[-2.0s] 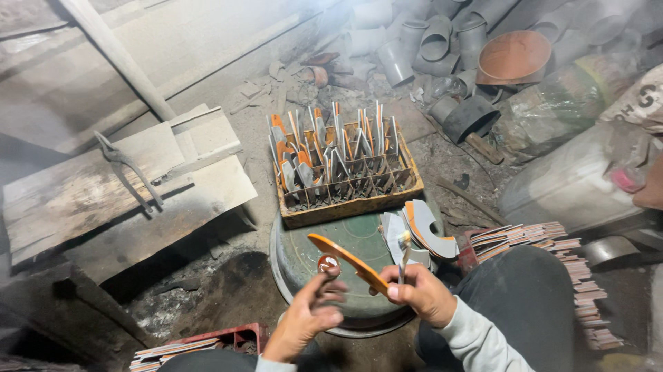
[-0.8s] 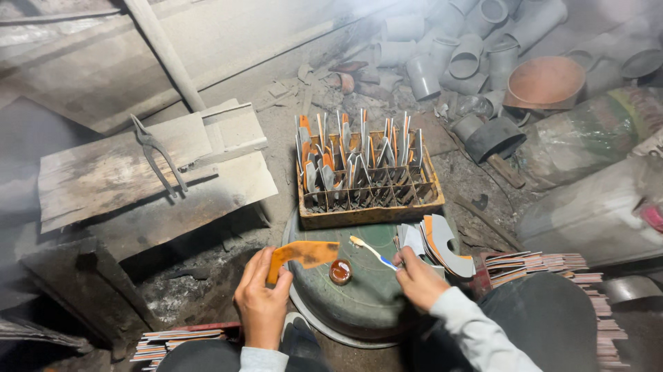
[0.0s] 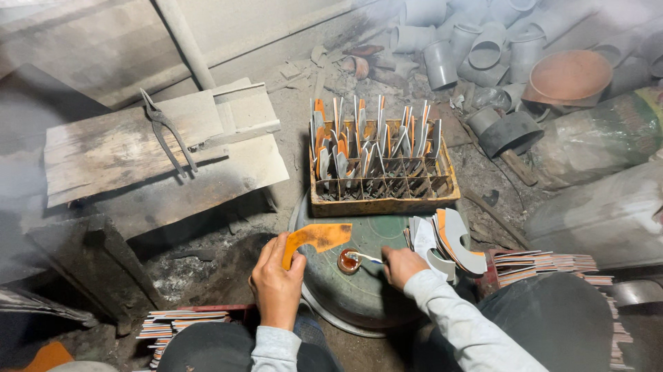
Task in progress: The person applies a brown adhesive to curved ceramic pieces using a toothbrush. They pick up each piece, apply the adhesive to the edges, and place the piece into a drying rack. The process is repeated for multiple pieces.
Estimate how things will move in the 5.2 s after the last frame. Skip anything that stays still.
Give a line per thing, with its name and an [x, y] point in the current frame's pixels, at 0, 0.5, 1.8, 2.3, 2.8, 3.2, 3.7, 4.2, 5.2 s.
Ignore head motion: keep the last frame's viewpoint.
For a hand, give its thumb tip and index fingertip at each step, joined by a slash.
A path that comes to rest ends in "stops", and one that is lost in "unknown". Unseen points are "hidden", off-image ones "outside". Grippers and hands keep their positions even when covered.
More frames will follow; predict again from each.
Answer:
blue and white toothbrush: [371, 259] [402, 254] [379, 253] [383, 256] [383, 256] [367, 259] [381, 272] [377, 272] [391, 253]
orange curved piece: [314, 236] [324, 248] [345, 244] [341, 244] [336, 241] [333, 239] [336, 239] [338, 248] [340, 248]
left hand: [294, 252]/[284, 233] [310, 266]/[298, 247] [333, 266]/[319, 245] [329, 267]/[315, 246] [320, 264]/[310, 244] [319, 260]/[307, 241] [321, 260]/[309, 241] [324, 267]/[314, 253] [331, 267]/[321, 256]
right hand: [388, 267]/[388, 257] [426, 272]/[423, 267] [393, 273]/[392, 264] [403, 274]/[401, 264] [405, 267]/[402, 259] [386, 266]/[380, 259] [407, 285]/[403, 273] [403, 285]/[400, 280] [414, 269]/[411, 261]

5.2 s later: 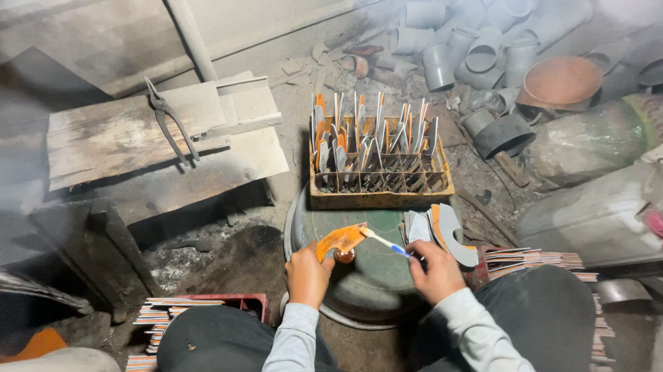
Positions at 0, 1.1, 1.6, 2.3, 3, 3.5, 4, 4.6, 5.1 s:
blue and white toothbrush: [388, 244] [375, 255] [378, 252] [387, 260] [428, 246] [418, 239] [404, 249] [428, 241] [441, 232]
orange curved piece: [339, 239] [351, 238] [355, 239] [369, 249] [363, 244] [363, 245] [366, 247] stops
left hand: [330, 257]/[319, 246] [339, 257]/[324, 238] [340, 258]/[328, 240] [346, 265]/[339, 242] [345, 261]/[334, 241] [347, 262]/[335, 242] [349, 265]/[340, 244] [347, 261]/[335, 242] [348, 257]/[339, 237]
right hand: [411, 260]/[408, 252] [400, 269]/[396, 259] [405, 266]/[402, 256] [425, 259]/[418, 250] [453, 262]/[449, 251] [444, 255]/[441, 244] [429, 264]/[423, 254] [452, 259]/[446, 250] [471, 250]/[461, 242]

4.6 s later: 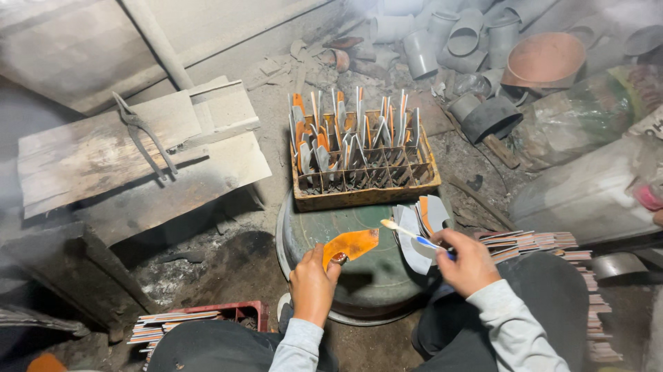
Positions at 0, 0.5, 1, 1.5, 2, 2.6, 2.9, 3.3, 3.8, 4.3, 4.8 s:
blue and white toothbrush: [412, 236] [425, 226] [406, 261] [402, 347] [429, 218] [371, 123] [366, 136] [368, 139] [405, 204] [465, 218] [445, 213]
orange curved piece: [349, 244] [353, 244] [369, 295] [388, 278] [416, 254] [371, 139] [370, 149] [368, 156] stops
light grey curved piece: [407, 244] [407, 244] [407, 244] [407, 244] [407, 244] [407, 244] [407, 244] [407, 244] [407, 244] [438, 238] [439, 251]
left hand: [333, 262]/[320, 244] [333, 258]/[322, 239] [361, 311]/[374, 306] [380, 355]/[415, 354] [364, 265]/[389, 267] [393, 295]/[381, 281] [393, 296]/[382, 279] [393, 298]/[382, 278] [397, 268]/[396, 272] [398, 261]/[399, 264] [379, 255]/[382, 255]
right hand: [437, 253]/[431, 243] [456, 242]/[446, 234] [415, 306]/[392, 271] [417, 367]/[414, 350] [432, 264]/[400, 240] [372, 147]/[370, 138] [374, 158]/[371, 145] [379, 147]/[377, 142] [435, 200]/[415, 201] [484, 227]/[461, 237] [451, 240]/[443, 231]

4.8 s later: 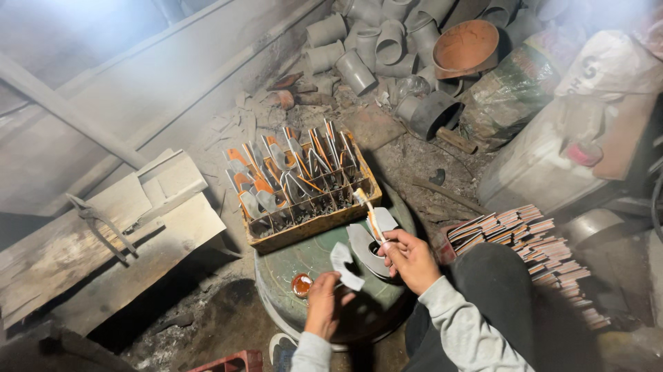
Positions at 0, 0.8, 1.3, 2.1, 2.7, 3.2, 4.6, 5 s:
blue and white toothbrush: [375, 222] [313, 283] [313, 284] [321, 303] [305, 283] [307, 281] [320, 277] [316, 273]
light grey curved piece: [342, 266] [162, 318] [149, 318] [185, 312] [214, 305] [211, 313] [202, 311] [196, 316]
left hand: [335, 275]/[340, 274] [173, 316]/[192, 314] [169, 316]/[186, 312] [206, 303]/[220, 300] [236, 297]/[247, 292] [239, 301]/[249, 295] [243, 301]/[254, 297] [246, 301]/[256, 298]
right hand: [385, 245]/[378, 239] [337, 295]/[331, 281] [331, 292]/[330, 282] [339, 299]/[344, 302] [326, 287]/[324, 283] [330, 289]/[327, 283] [342, 286]/[338, 279] [339, 286]/[335, 279]

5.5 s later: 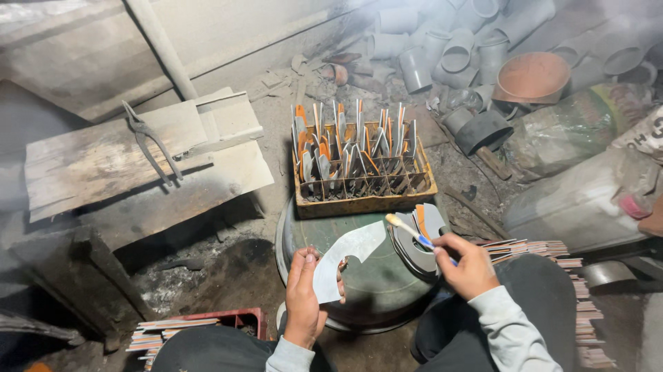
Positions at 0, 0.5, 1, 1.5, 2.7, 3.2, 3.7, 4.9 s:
blue and white toothbrush: [414, 234] [374, 255] [381, 259] [378, 258] [417, 230] [416, 241] [405, 248] [356, 257]
light grey curved piece: [340, 252] [337, 253] [334, 248] [339, 252] [341, 245] [350, 251] [383, 292] [309, 240]
left hand: [309, 258]/[319, 256] [311, 257]/[321, 257] [307, 254]/[316, 253] [314, 256]/[323, 257] [312, 255]/[320, 242] [357, 280]/[317, 240] [349, 313]/[367, 272] [303, 275]/[295, 245]
right hand: [436, 251]/[432, 245] [396, 274]/[393, 267] [408, 275]/[402, 266] [404, 275]/[399, 266] [423, 252]/[420, 252] [396, 265]/[401, 282] [401, 271]/[417, 282] [376, 266]/[377, 258]

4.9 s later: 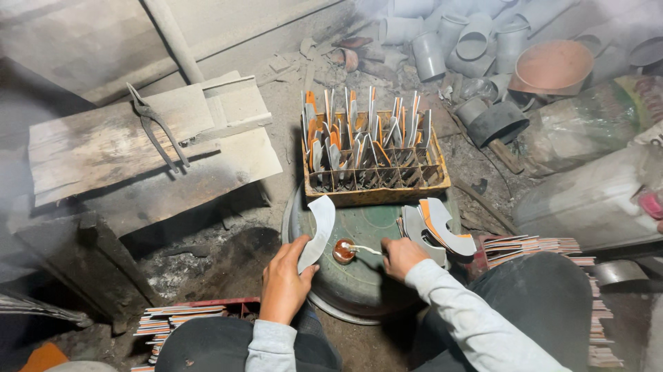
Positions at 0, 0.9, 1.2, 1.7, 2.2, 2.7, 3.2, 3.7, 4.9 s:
blue and white toothbrush: [367, 249] [373, 247] [374, 261] [402, 227] [393, 262] [391, 246] [405, 238] [419, 241] [399, 245]
light grey curved piece: [321, 231] [340, 246] [344, 245] [351, 253] [349, 247] [363, 260] [372, 265] stops
left hand: [315, 267]/[307, 237] [324, 283]/[324, 251] [324, 282]/[326, 250] [328, 285]/[333, 253] [322, 279]/[329, 249] [332, 290]/[346, 259] [334, 293]/[349, 262] [339, 294]/[352, 262] [340, 294]/[353, 264]
right hand: [387, 259]/[387, 251] [397, 258]/[392, 247] [405, 270]/[396, 259] [429, 244]/[424, 233] [423, 267]/[415, 264] [428, 263]/[419, 250] [439, 249]/[430, 237] [451, 255]/[441, 244] [434, 261]/[428, 250]

